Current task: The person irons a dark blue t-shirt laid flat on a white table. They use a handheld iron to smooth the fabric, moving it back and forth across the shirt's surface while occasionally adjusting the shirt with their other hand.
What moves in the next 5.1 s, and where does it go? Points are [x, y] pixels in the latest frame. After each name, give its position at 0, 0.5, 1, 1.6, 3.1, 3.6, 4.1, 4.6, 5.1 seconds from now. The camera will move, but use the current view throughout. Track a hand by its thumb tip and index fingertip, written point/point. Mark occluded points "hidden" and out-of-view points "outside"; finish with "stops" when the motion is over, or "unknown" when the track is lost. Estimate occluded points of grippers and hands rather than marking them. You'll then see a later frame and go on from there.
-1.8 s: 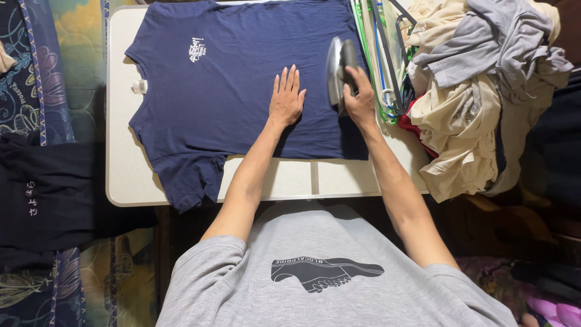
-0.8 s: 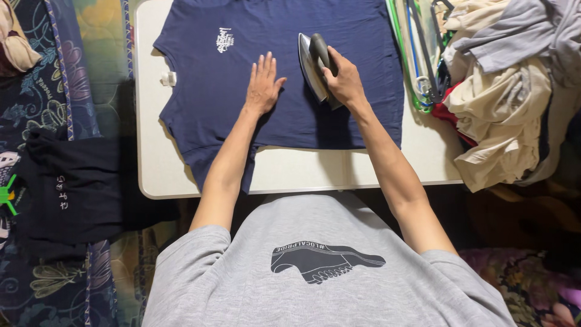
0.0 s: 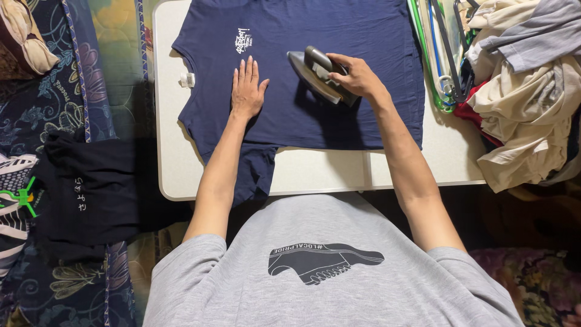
silver clothes iron with dark handle: [320, 75] [313, 73] [300, 76] [295, 76] [274, 93] [268, 91] [266, 82] [289, 74] [299, 67]
left hand: [267, 81]/[254, 61] [266, 81]/[252, 62] [265, 81]/[253, 62] [269, 81]/[254, 62] [236, 86]/[222, 70] [231, 93]/[218, 77] [232, 95]/[219, 82] [242, 92]/[222, 78] [264, 90]/[249, 75]
right hand: [330, 76]/[329, 52] [322, 72]/[321, 50] [310, 77]/[307, 57] [307, 76]/[302, 53] [288, 90]/[276, 72] [281, 88]/[269, 69] [278, 80]/[270, 60] [298, 74]/[292, 53] [307, 68]/[303, 46]

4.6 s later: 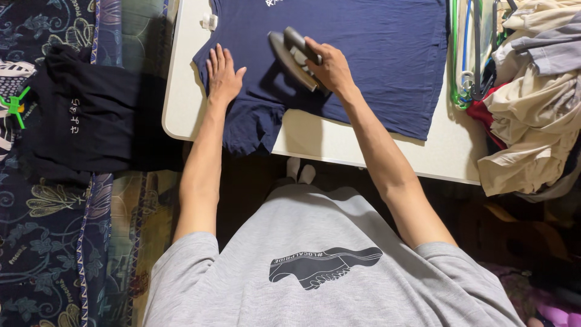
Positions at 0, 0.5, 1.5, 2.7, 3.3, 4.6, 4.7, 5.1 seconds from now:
silver clothes iron with dark handle: [297, 60] [309, 55] [310, 71] [318, 73] [331, 66] [334, 69] [331, 72] [344, 68]
left hand: [244, 69]/[225, 49] [268, 71]/[255, 51] [277, 64]/[273, 46] [289, 62]/[284, 45] [289, 64]/[284, 45] [303, 70]/[298, 50] stops
right hand: [307, 62]/[305, 37] [318, 57]/[318, 32] [323, 73]/[317, 50] [331, 75]/[328, 53] [344, 68]/[343, 46] [347, 71]/[347, 50] [347, 72]/[345, 51] [355, 74]/[359, 52]

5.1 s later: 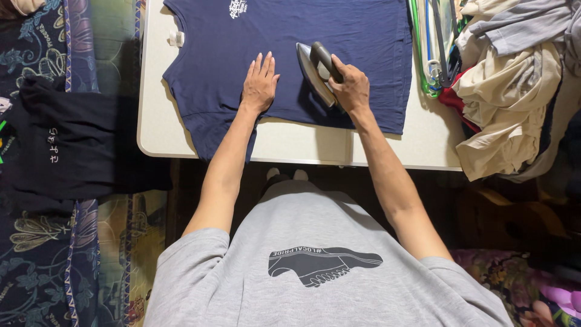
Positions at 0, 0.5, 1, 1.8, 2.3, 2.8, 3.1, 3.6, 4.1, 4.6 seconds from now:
silver clothes iron with dark handle: [320, 73] [323, 77] [329, 75] [348, 69] [362, 63] [369, 70] [370, 73] [385, 62] [387, 63] [372, 64]
left hand: [277, 77]/[271, 59] [295, 73]/[288, 55] [300, 79]/[295, 60] [317, 82]/[312, 61] [320, 83]/[311, 61] [320, 82]/[315, 59] [345, 92]/[343, 67] [345, 93]/[343, 68] [347, 93]/[342, 67] [343, 82]/[339, 58]
right hand: [332, 78]/[332, 56] [333, 75]/[340, 55] [347, 79]/[347, 57] [359, 80]/[363, 56] [371, 75]/[380, 51] [373, 79]/[383, 60] [368, 86]/[391, 65] [379, 84]/[404, 63] [382, 79]/[406, 61] [369, 85]/[389, 67]

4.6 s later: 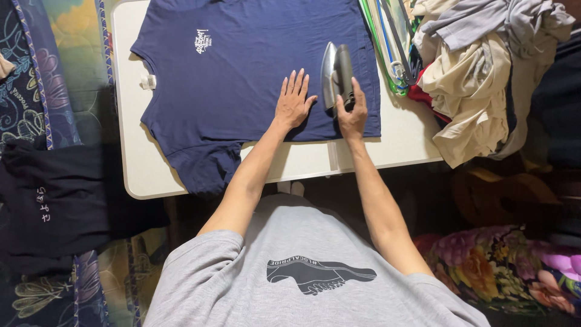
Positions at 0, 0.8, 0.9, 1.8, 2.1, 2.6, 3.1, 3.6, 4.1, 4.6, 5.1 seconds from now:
silver clothes iron with dark handle: [338, 78] [348, 77] [354, 77] [331, 71] [350, 70] [353, 64] [326, 64] [360, 55] [325, 64] [337, 60] [330, 65]
left hand: [315, 98]/[306, 76] [327, 94]/[320, 72] [327, 94]/[322, 72] [310, 81]/[304, 63] [313, 85]/[304, 65] [305, 74]/[297, 56] [297, 76]/[290, 58] [301, 77]/[290, 58] [305, 72]/[293, 52] [310, 76]/[302, 55] [310, 76]/[302, 54]
right hand: [339, 98]/[354, 79] [348, 97]/[363, 78] [354, 95]/[371, 76] [333, 92]/[345, 73] [352, 91]/[366, 72] [352, 84]/[367, 66] [332, 85]/[343, 65] [362, 74]/[377, 55] [330, 84]/[339, 66] [338, 74]/[349, 61] [337, 67]/[339, 37]

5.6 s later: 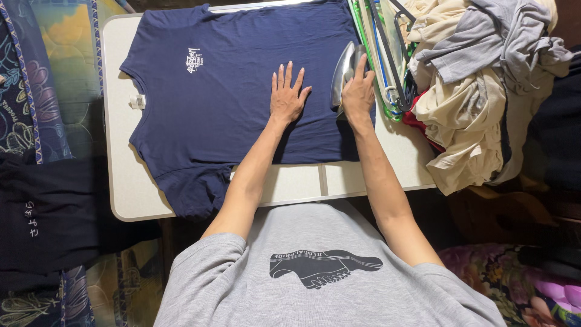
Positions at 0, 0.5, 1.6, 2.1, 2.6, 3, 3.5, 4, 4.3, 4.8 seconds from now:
silver clothes iron with dark handle: [350, 77] [333, 77] [332, 74] [341, 75] [329, 87] [337, 94] [360, 99] [355, 100] [361, 95] [334, 96]
left hand: [310, 89]/[302, 69] [308, 89]/[300, 69] [302, 88]/[294, 68] [302, 87]/[292, 67] [300, 109]/[301, 101] [306, 110]/[307, 97] [321, 123]/[322, 103] [325, 122]/[318, 98] [324, 120]/[321, 97] [317, 119]/[316, 97]
right hand: [350, 80]/[366, 54] [335, 83]/[347, 57] [334, 82]/[344, 56] [345, 77]/[354, 51] [336, 94]/[342, 69] [340, 98]/[347, 75] [358, 98]/[376, 78] [358, 113]/[366, 87] [361, 104]/[368, 82] [338, 108]/[338, 88]

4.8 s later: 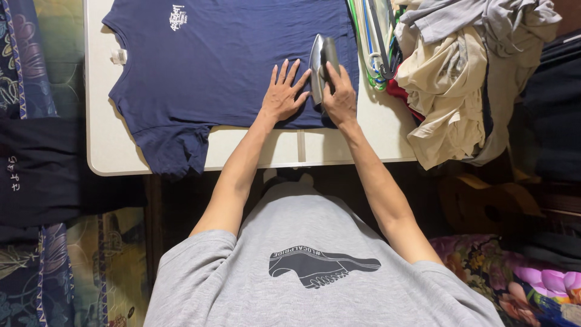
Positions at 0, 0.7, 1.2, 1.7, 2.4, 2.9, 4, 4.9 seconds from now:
silver clothes iron with dark handle: [324, 70] [325, 68] [326, 57] [347, 59] [315, 60] [349, 47] [322, 48] [331, 46]
left hand: [307, 95]/[307, 71] [304, 89]/[297, 64] [306, 94]/[297, 67] [309, 99]/[295, 68] [294, 67]/[289, 46] [296, 68]/[288, 46] [296, 70]/[288, 47] [301, 70]/[297, 45]
right hand: [328, 83]/[329, 61] [330, 83]/[332, 61] [329, 68]/[332, 44] [350, 69]/[356, 45] [325, 71]/[325, 47] [354, 59]/[359, 33] [328, 47]/[336, 22] [338, 54]/[346, 25]

